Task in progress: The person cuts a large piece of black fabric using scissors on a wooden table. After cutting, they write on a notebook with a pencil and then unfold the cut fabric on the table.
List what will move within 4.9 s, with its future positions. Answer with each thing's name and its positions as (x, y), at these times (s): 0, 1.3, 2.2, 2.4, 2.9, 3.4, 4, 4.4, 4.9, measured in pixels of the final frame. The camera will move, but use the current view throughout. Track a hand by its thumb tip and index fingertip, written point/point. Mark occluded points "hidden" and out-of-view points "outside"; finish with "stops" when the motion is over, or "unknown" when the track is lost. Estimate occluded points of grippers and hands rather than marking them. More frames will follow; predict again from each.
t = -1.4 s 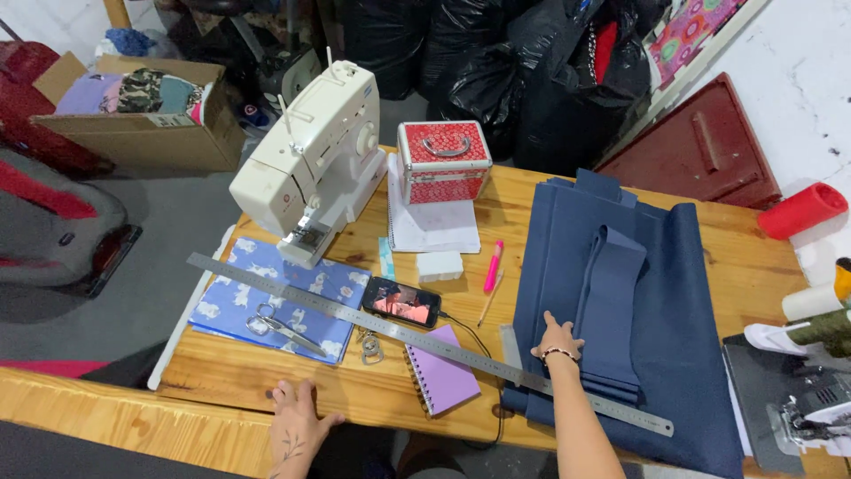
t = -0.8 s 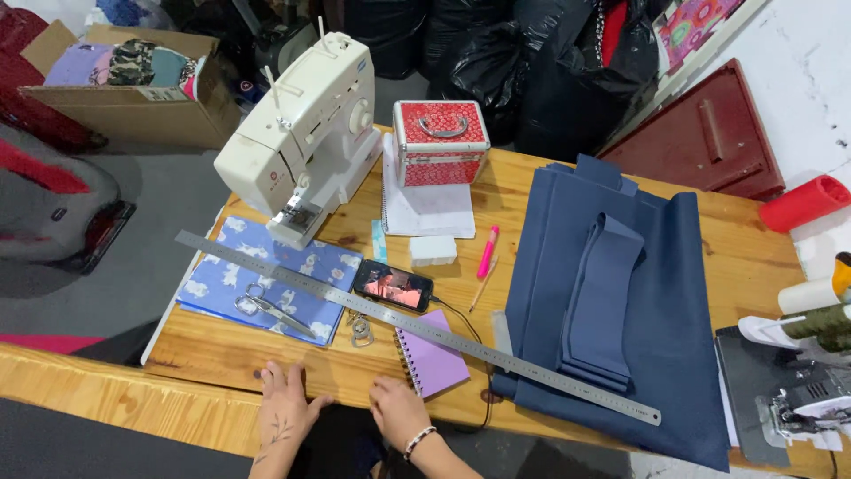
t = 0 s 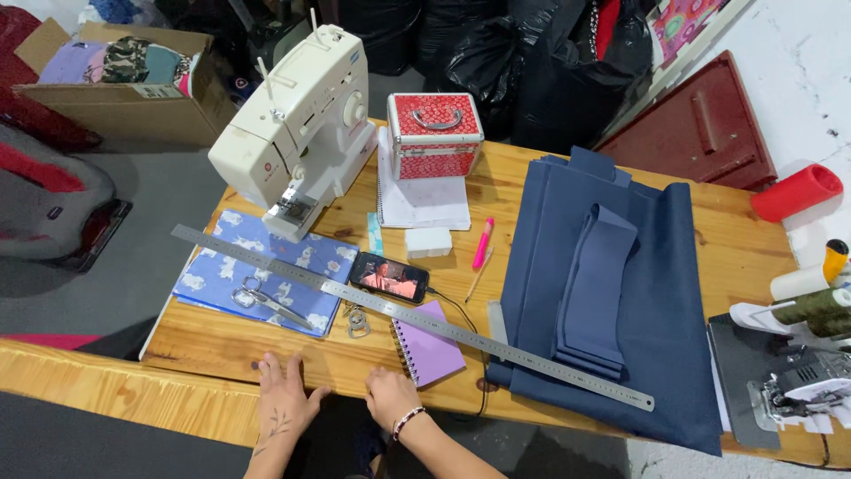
large black fabric sheet: (93, 442) (93, 442) (93, 442) (93, 442) (93, 442) outside outside outside outside
left hand: (328, 388)/(297, 354) (332, 383)/(298, 365) (342, 467)/(335, 458) outside outside outside outside outside unknown
right hand: (367, 395)/(374, 393) (396, 353)/(399, 359) (331, 422)/(335, 421) (321, 450)/(321, 449) (274, 470)/(284, 432) (265, 454)/(264, 445) (240, 449)/(238, 440) (229, 452)/(243, 439) outside/(227, 457)

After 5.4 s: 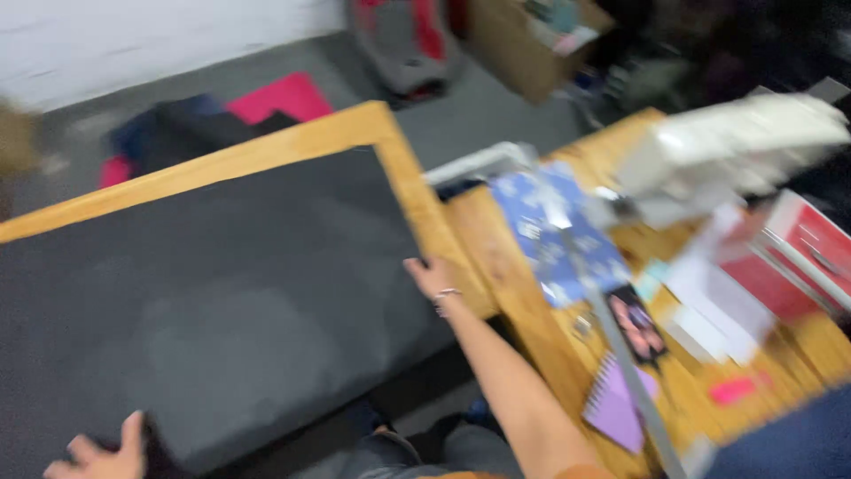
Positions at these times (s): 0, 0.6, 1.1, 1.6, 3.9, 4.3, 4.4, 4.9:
large black fabric sheet: (199, 313) (55, 360) (52, 357) (104, 312) (446, 252) (358, 292) (331, 311) (159, 446)
left hand: (136, 414)/(81, 443) (123, 408)/(20, 436) (159, 364)/(68, 359) (208, 300)/(141, 276) unknown
right hand: (406, 260)/(419, 275) (379, 245)/(374, 222) (460, 293)/(462, 269) (474, 338)/(476, 312) (419, 306)/(412, 304) (467, 301)/(459, 307) (488, 303)/(483, 312) (520, 274)/(515, 269)

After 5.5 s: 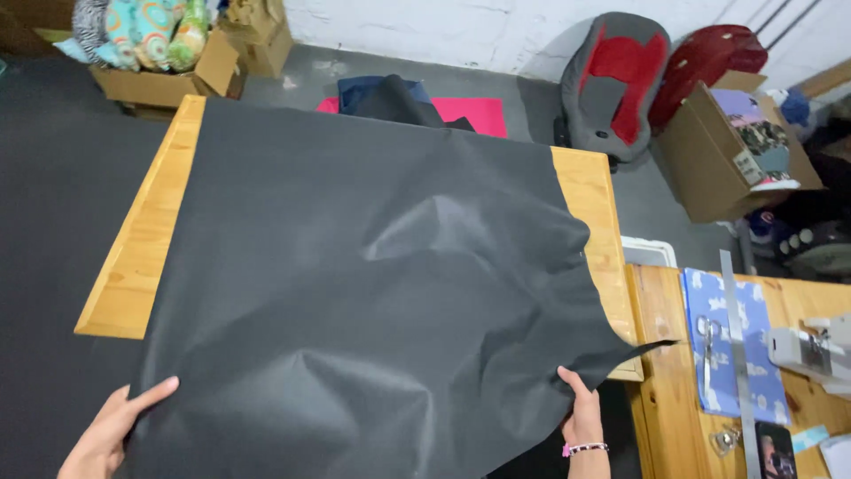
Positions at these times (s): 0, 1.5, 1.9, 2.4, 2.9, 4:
large black fabric sheet: (372, 286) (375, 205) (327, 291) (322, 321) (350, 352) (403, 221)
left hand: (178, 382)/(178, 385) (127, 218)/(119, 211) (88, 352)/(74, 358) (52, 374)/(57, 360) (247, 343)/(236, 351) (329, 256)/(361, 214)
right hand: (562, 368)/(569, 360) (675, 288)/(686, 281) (590, 446)/(601, 468) outside (490, 451)/(505, 433) (519, 216)/(513, 199)

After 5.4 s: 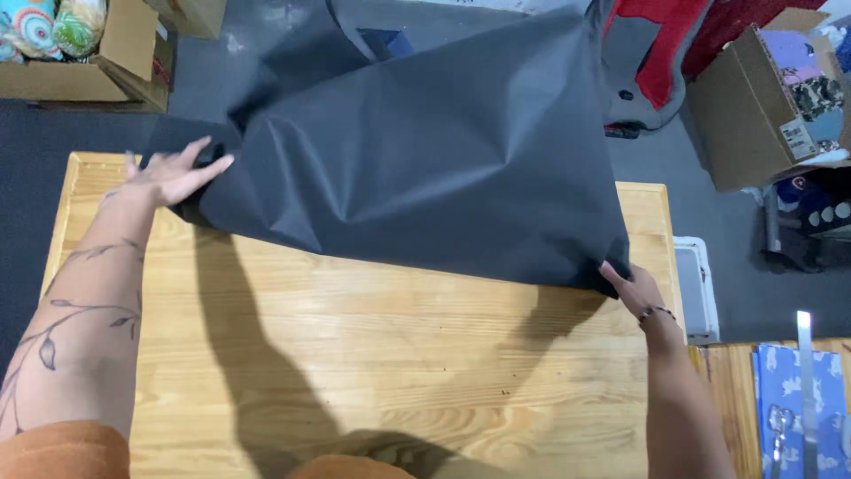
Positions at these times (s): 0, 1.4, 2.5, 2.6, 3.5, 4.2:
large black fabric sheet: (419, 166) (338, 201) (373, 346) (372, 348) (361, 339) (370, 344)
right hand: (601, 266)/(605, 277) (695, 235)/(692, 219) (635, 444)/(625, 431) (638, 423)/(629, 404) (573, 374)/(598, 349) (621, 270)/(644, 241)

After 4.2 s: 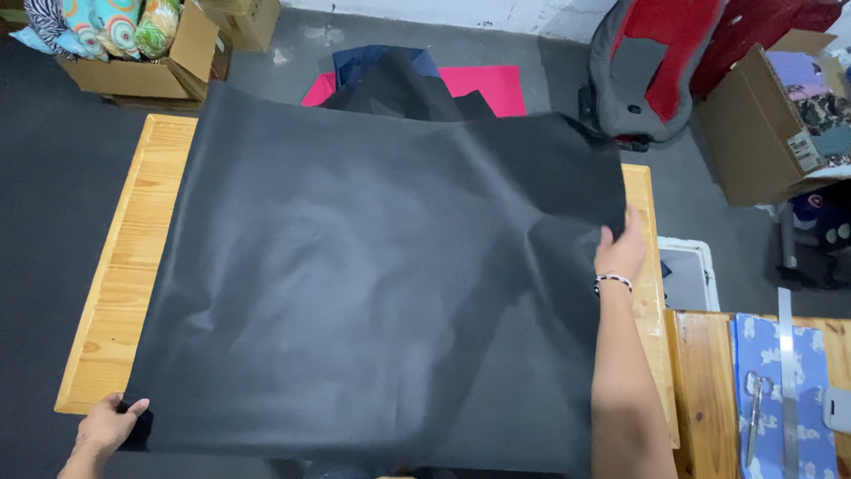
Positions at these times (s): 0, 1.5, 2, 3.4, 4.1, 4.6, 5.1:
large black fabric sheet: (379, 286) (383, 303) (392, 282) (376, 275) (387, 289) (382, 286) (383, 283)
left hand: (149, 395)/(126, 395) (148, 429)/(132, 428) (143, 387)/(132, 424) (171, 285)/(158, 300) (172, 340)/(149, 336) (200, 346)/(143, 327) (199, 222)/(178, 230)
right hand: (606, 230)/(626, 203) (608, 391)/(619, 403) (616, 394)/(620, 390) (614, 328)/(620, 330) (617, 380)/(627, 373) (616, 389)/(632, 380) (611, 242)/(637, 239)

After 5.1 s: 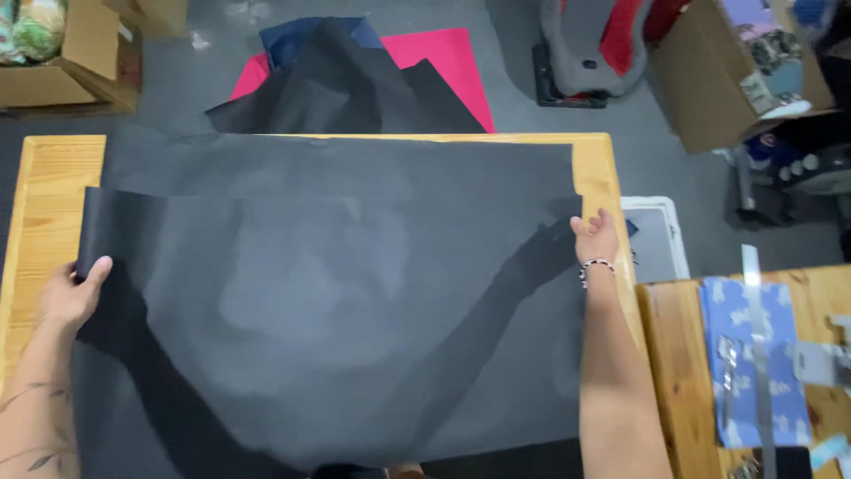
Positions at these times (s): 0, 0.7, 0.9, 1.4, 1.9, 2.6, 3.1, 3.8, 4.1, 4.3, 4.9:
large black fabric sheet: (339, 293) (336, 296) (344, 293) (342, 287) (371, 280) (354, 270) (342, 260) (338, 271) stops
left hand: (108, 259)/(87, 269) (85, 295)/(91, 290) (122, 292)/(113, 287) (107, 274)/(96, 279) (95, 249)/(109, 257) (119, 255)/(114, 235) (177, 237)/(120, 223) (180, 234)/(116, 219) (176, 234)/(119, 220) (172, 238)/(119, 224) (322, 270)/(281, 241)
right hand: (573, 219)/(599, 212) (605, 249)/(610, 255) (582, 251)/(590, 259) (572, 246)/(593, 246) (588, 243)/(603, 253) (585, 240)/(602, 232) (548, 234)/(576, 223) (536, 234)/(577, 221) (532, 232)/(576, 221) stops

